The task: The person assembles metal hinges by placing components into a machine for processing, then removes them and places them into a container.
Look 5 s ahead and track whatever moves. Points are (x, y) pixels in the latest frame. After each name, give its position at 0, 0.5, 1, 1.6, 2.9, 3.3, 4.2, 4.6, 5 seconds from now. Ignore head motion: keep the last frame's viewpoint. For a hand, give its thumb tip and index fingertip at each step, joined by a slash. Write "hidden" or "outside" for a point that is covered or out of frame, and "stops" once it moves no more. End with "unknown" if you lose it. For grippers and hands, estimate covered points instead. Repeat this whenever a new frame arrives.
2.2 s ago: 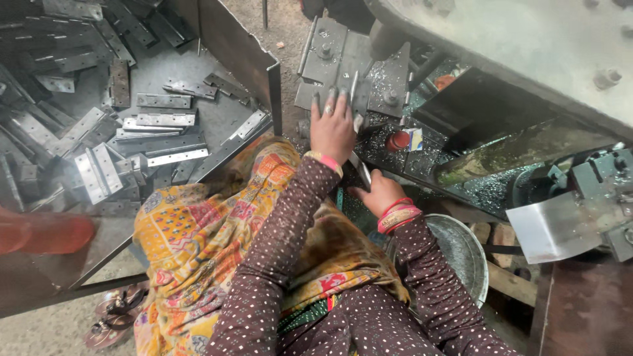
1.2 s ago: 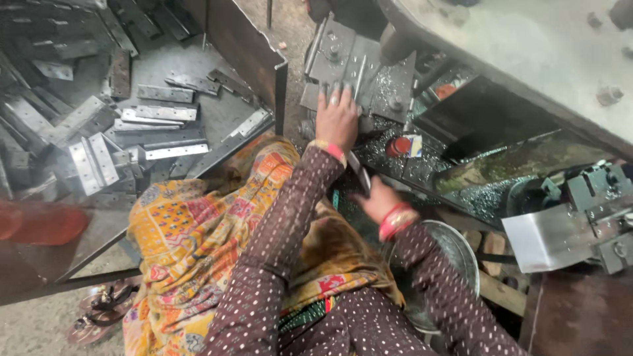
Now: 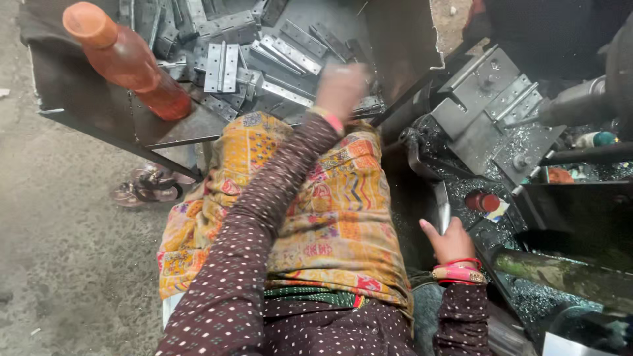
curved metal lever handle: (442, 206) (438, 204) (440, 200) (439, 203) (419, 207) (421, 207) (440, 204) (440, 203) (425, 205)
steel hinge: hidden (321, 88) (494, 128) (501, 123) (510, 112) (520, 94) (520, 136) (487, 124) (497, 124)
left hand: (356, 85)/(360, 86) (314, 87)/(309, 82) (461, 155)/(465, 146) (473, 144)/(478, 131) (478, 140)/(480, 129) (487, 120)/(486, 116) (505, 151)/(514, 146) (469, 152)/(471, 125) (472, 141)/(479, 125)
right hand: (422, 222)/(446, 231) (420, 221)/(445, 225) (419, 214)/(444, 220) (418, 217)/(442, 221) (400, 224)/(421, 225) (403, 223)/(428, 223) (422, 215)/(442, 220) (418, 219)/(444, 222) (407, 224)/(428, 225)

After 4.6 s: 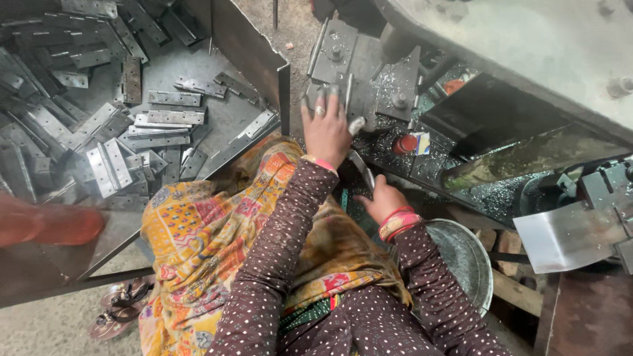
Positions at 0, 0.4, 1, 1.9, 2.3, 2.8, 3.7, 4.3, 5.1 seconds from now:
curved metal lever handle: (366, 174) (359, 181) (356, 184) (358, 180) (377, 170) (370, 185) (376, 180) (365, 177) (360, 184)
steel hinge: (348, 95) (359, 89) (360, 75) (363, 56) stops
steel hinge: (157, 140) (157, 140) (157, 140) (157, 140) (157, 140) (157, 140) (188, 139) (336, 92) (358, 92)
left hand: (353, 123)/(341, 101) (351, 112)/(349, 95) (356, 103)/(353, 86) (358, 85)/(356, 74) (362, 87)/(360, 81) (284, 106)/(284, 94) (171, 144)/(174, 143) (331, 122)/(335, 110) (354, 122)/(352, 110)
right hand: (356, 197)/(379, 187) (353, 206)/(371, 196) (350, 203)/(369, 193) (351, 204)/(373, 191) (370, 193)/(395, 183) (365, 206)/(387, 201) (366, 202)/(390, 192) (354, 198)/(377, 192) (351, 203)/(371, 197)

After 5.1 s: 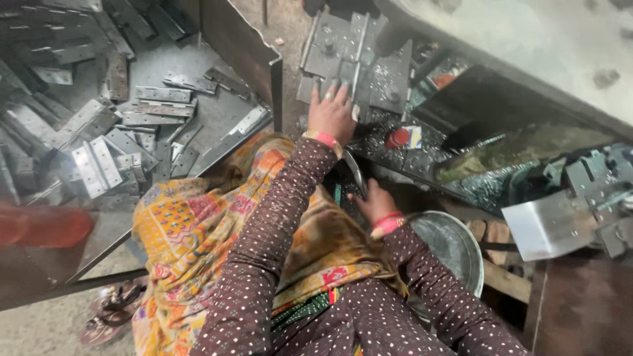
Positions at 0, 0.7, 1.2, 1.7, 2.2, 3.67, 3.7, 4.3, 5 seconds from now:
steel hinge: (354, 82) (356, 79) (359, 67) (359, 54) (359, 54) (351, 87) (350, 86) (352, 88) (354, 66)
left hand: (351, 112)/(348, 100) (350, 111)/(346, 103) (352, 97)/(350, 86) (351, 88)/(352, 75) (353, 87)/(352, 79) (346, 112)/(342, 96) (344, 113)/(341, 97) (344, 118)/(342, 103) (348, 101)/(344, 85)

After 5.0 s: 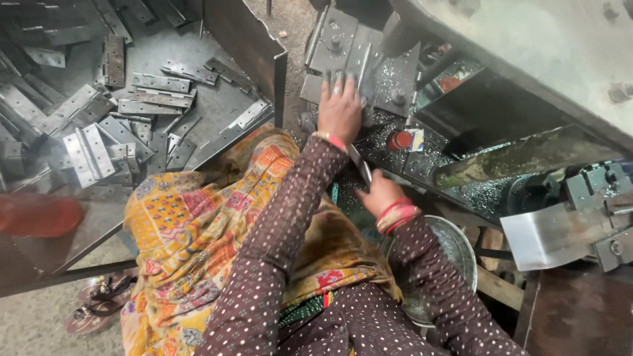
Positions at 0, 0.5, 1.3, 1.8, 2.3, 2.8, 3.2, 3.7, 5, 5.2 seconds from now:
curved metal lever handle: (362, 167) (361, 172) (364, 173) (367, 179) (374, 182) (373, 182) (371, 182) (370, 179) (363, 170) (357, 183)
tarnished steel hinge: (162, 99) (162, 99) (162, 101) (162, 102) (331, 79) (360, 112) (362, 121) (366, 104) (366, 79) (367, 75)
left hand: (355, 101)/(352, 85) (354, 92)/(354, 82) (198, 112)/(197, 107) (185, 92)/(184, 89) (329, 68)/(338, 54) (353, 159)/(338, 125) (335, 156)/(336, 141) (349, 131)/(351, 119) (355, 103)/(353, 90) (355, 103)/(354, 92)
right hand: (354, 192)/(376, 182) (352, 194)/(375, 183) (375, 188)/(387, 169) (374, 193)/(383, 178) (366, 189)/(377, 175) (363, 189)/(375, 173) (361, 189)/(373, 173) (362, 189)/(375, 170) (354, 197)/(376, 182) (350, 205)/(368, 196)

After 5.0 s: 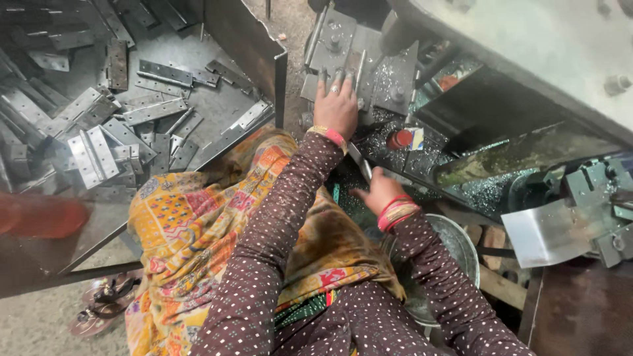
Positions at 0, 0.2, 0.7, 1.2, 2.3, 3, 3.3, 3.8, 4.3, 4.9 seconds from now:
curved metal lever handle: (363, 166) (357, 179) (355, 178) (356, 179) (364, 171) (354, 182) (366, 166) (364, 168) (364, 169) (369, 171)
tarnished steel hinge: (360, 73) (363, 69) (364, 59) (366, 48) (340, 95) (358, 89) (363, 77) (363, 70) (365, 61) (370, 54)
left hand: (353, 99)/(351, 87) (353, 99)/(351, 88) (358, 86)/(357, 75) (356, 75)/(356, 68) (363, 103)/(363, 93) (350, 116)/(350, 99) (356, 106)/(353, 91) (356, 103)/(354, 88) (358, 95)/(356, 83) (360, 88)/(360, 79)
right hand: (354, 193)/(377, 178) (350, 201)/(369, 192) (349, 201)/(369, 190) (349, 201)/(369, 189) (353, 190)/(375, 179) (349, 208)/(367, 193) (357, 194)/(380, 181) (356, 196)/(377, 181) (354, 194)/(378, 179) (359, 191)/(383, 182)

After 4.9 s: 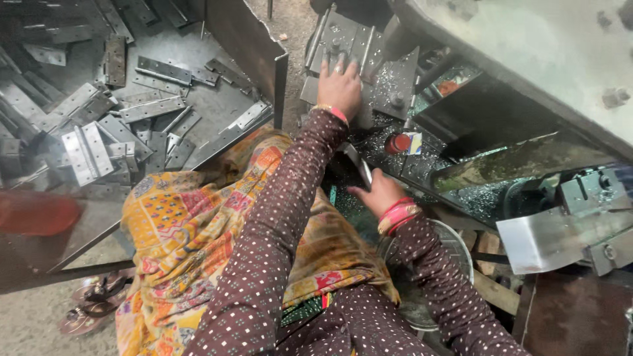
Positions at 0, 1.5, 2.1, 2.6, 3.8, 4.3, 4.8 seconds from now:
curved metal lever handle: (362, 169) (368, 171) (353, 170) (346, 178) (345, 181) stops
tarnished steel hinge: (366, 52) (353, 47) (353, 47) (353, 47) hidden hidden hidden
steel hinge: (152, 109) (118, 108) (343, 98) (342, 88) (346, 76) (350, 69) (355, 52)
left hand: (356, 86)/(355, 77) (142, 97)/(136, 82) (337, 131)/(331, 111) (336, 116)/(335, 103) (341, 103)/(336, 92) (345, 98)/(343, 89) (347, 74)/(345, 66)
right hand: (352, 189)/(376, 180) (362, 198)/(385, 187) (344, 192)/(367, 183) (339, 198)/(359, 190) (335, 202)/(354, 191) stops

